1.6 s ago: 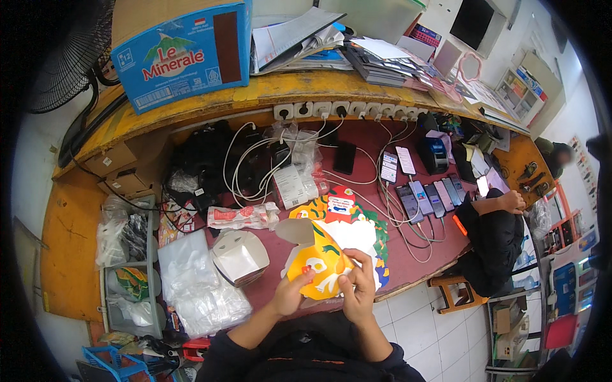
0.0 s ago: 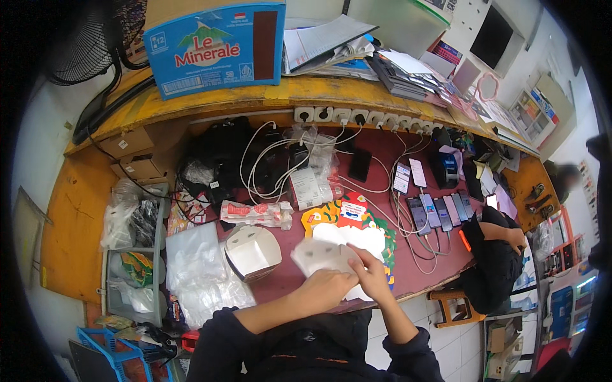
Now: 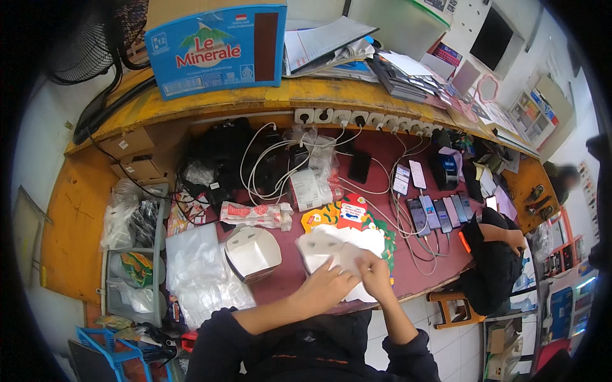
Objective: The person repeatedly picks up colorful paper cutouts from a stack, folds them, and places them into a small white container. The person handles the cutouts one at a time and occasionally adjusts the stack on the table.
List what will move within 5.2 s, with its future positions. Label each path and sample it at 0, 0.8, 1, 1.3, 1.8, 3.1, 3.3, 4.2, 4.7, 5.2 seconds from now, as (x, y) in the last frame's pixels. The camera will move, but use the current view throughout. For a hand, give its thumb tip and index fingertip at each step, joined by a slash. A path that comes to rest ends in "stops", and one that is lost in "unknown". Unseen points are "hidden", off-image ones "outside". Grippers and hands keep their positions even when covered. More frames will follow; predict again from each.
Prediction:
colorful folded paper box: (327, 256) (262, 244) (255, 254) stops
colorful foldable paper box cutout: (352, 250) (352, 250) (352, 250) (352, 250) (345, 263) (326, 294) (347, 268) (349, 263) (338, 274) (328, 293)
left hand: (346, 292)/(357, 275) (247, 246)/(245, 223) (238, 236)/(238, 237) (238, 230)/(237, 233) (361, 288)/(363, 273) (350, 272)/(352, 238) (332, 240)/(332, 230) (345, 266)/(351, 261) (314, 252)/(341, 252) (333, 284)/(338, 275)
right hand: (362, 258)/(362, 252) (260, 248)/(255, 234) (262, 264)/(255, 247) (251, 263)/(250, 242) (384, 253)/(383, 247) (348, 276)/(351, 262) (374, 268)/(374, 260) (370, 277)/(376, 282) (367, 275)/(373, 268) (369, 284)/(360, 276)

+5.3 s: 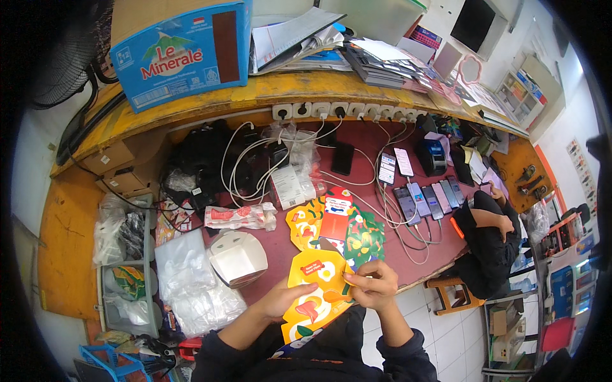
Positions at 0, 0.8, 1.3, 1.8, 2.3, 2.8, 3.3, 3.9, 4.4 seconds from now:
colorful foldable paper box cutout: (316, 293) (310, 297) (329, 292) (335, 284) (324, 285) (321, 292) (322, 281) (319, 276) (326, 276)
left hand: (315, 285)/(321, 275) (308, 287)/(316, 281) (334, 284)/(341, 277) (316, 293)/(323, 273) (318, 293)/(323, 288) (330, 287)/(325, 279) (308, 258)/(322, 257) (308, 282)/(323, 267) (308, 242)/(337, 247)
right hand: (354, 282)/(345, 275) (344, 293)/(339, 281) (346, 269)/(350, 253) (336, 281)/(338, 259) (325, 297)/(324, 276) (328, 288)/(328, 276) (334, 297)/(340, 294) (339, 284)/(351, 265) (323, 305)/(321, 286)

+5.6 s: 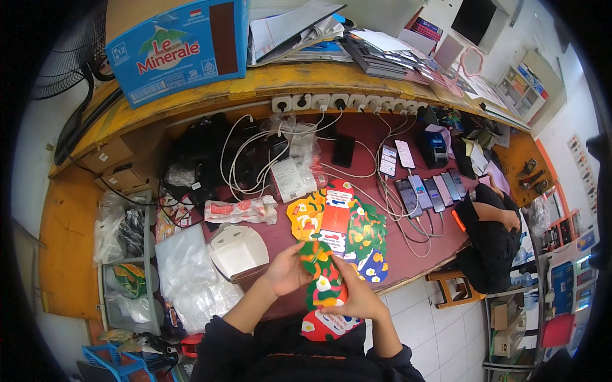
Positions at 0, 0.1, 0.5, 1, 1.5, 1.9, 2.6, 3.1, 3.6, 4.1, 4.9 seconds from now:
colorful foldable paper box cutout: (325, 286) (327, 286) (330, 290) (324, 281) (306, 306) (319, 267) (321, 259) (326, 286) (321, 298) (314, 300) (330, 278)
left hand: (304, 244)/(323, 246) (309, 250)/(327, 253) (324, 294)/(329, 285) (327, 295)/(330, 280) (307, 298)/(312, 289) (300, 256)/(321, 258) (309, 289)/(331, 273) (308, 295)/(324, 289) (313, 290)/(325, 283) (303, 287)/(317, 279) (321, 271)/(330, 262)
right hand: (324, 311)/(337, 256) (324, 306)/(339, 256) (341, 285)/(347, 260) (329, 287)/(336, 258) (319, 296)/(317, 290) (334, 295)/(339, 290) (344, 284)/(352, 273) (347, 269)/(341, 253) (350, 291)/(340, 287) (334, 312)/(333, 284) (357, 270)/(352, 258)

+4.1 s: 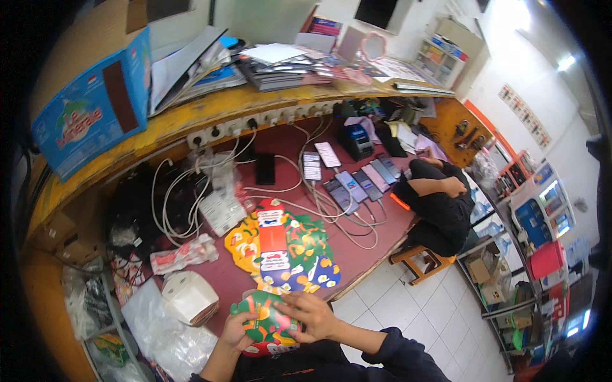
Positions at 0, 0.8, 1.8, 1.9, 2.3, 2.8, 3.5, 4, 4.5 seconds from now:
colorful foldable paper box cutout: (268, 323) (274, 299) (309, 282) (325, 297) (316, 316) (254, 288) (197, 301) (188, 295) (179, 279)
stack of nested paper boxes: (192, 301) (192, 301) (192, 301) (192, 301) (192, 301) (192, 301) (192, 301) (192, 303) (183, 285)
left hand: (255, 313)/(266, 302) (264, 294)/(271, 283) (307, 325)/(289, 267) (311, 332)/(319, 293) (308, 332)/(307, 304) (212, 312)/(169, 295) (174, 284)/(175, 281) (198, 310)/(162, 302) (196, 294)/(157, 294)
right hand: (289, 329)/(277, 304) (295, 285)/(287, 275) (331, 293)/(326, 291) (338, 301)/(334, 298) (333, 314)/(334, 303) (240, 298)/(231, 280) (209, 309)/(192, 298) (235, 269)/(227, 261) (322, 266)/(332, 250)

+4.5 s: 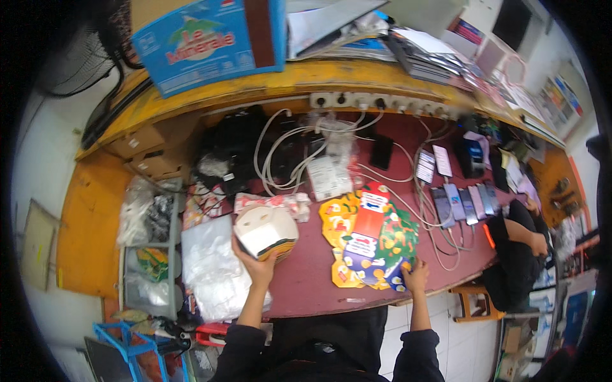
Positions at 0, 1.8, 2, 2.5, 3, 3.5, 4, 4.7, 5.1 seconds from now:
colorful foldable paper box cutout: (265, 230) (296, 223) (306, 229) (309, 258) (314, 246) (358, 259) (333, 280) (251, 225) (262, 223)
stack of nested paper boxes: (267, 238) (289, 248) (281, 247) (291, 265) (303, 271) (314, 274) (308, 280) (260, 233) (268, 234)
left hand: (277, 250)/(234, 236) (301, 270)/(263, 235) (310, 266)/(256, 248) (311, 291)/(266, 260) (299, 294)/(295, 242) (311, 300)/(297, 249) (307, 305)/(301, 253) (268, 263)/(247, 231) (305, 295)/(283, 280)
right hand: (401, 269)/(417, 257) (326, 246)/(321, 244) (326, 238)/(325, 237) (322, 271)/(317, 254) (314, 274)/(298, 260) (348, 268)/(343, 244) (325, 296)/(319, 274) (343, 231)/(349, 221) (363, 274)/(378, 254)

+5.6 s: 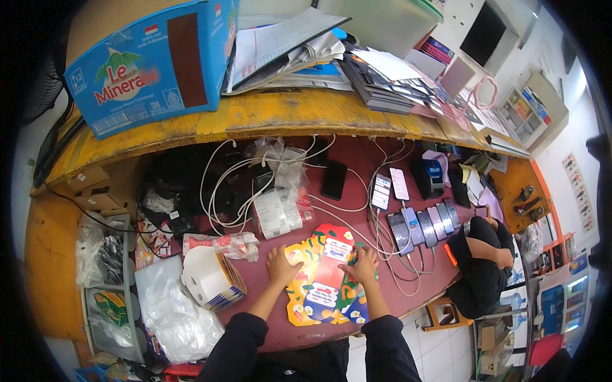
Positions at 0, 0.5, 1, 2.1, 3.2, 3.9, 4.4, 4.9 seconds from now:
left hand: (300, 264)/(283, 246) (296, 277)/(282, 260) (303, 280)/(292, 256) (306, 282)/(292, 261) (299, 296)/(282, 275) stops
right hand: (339, 269)/(357, 248) (325, 237)/(336, 228) (393, 241)/(393, 238) (394, 205)/(397, 206) (389, 247)/(391, 245) (372, 235)/(373, 223) (373, 228)/(375, 223) (373, 225)/(378, 220)

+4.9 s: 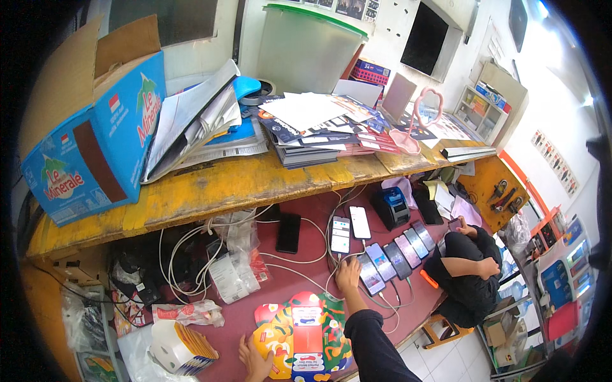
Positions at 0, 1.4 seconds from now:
right hand: (339, 270)/(344, 263) (352, 255)/(353, 255)

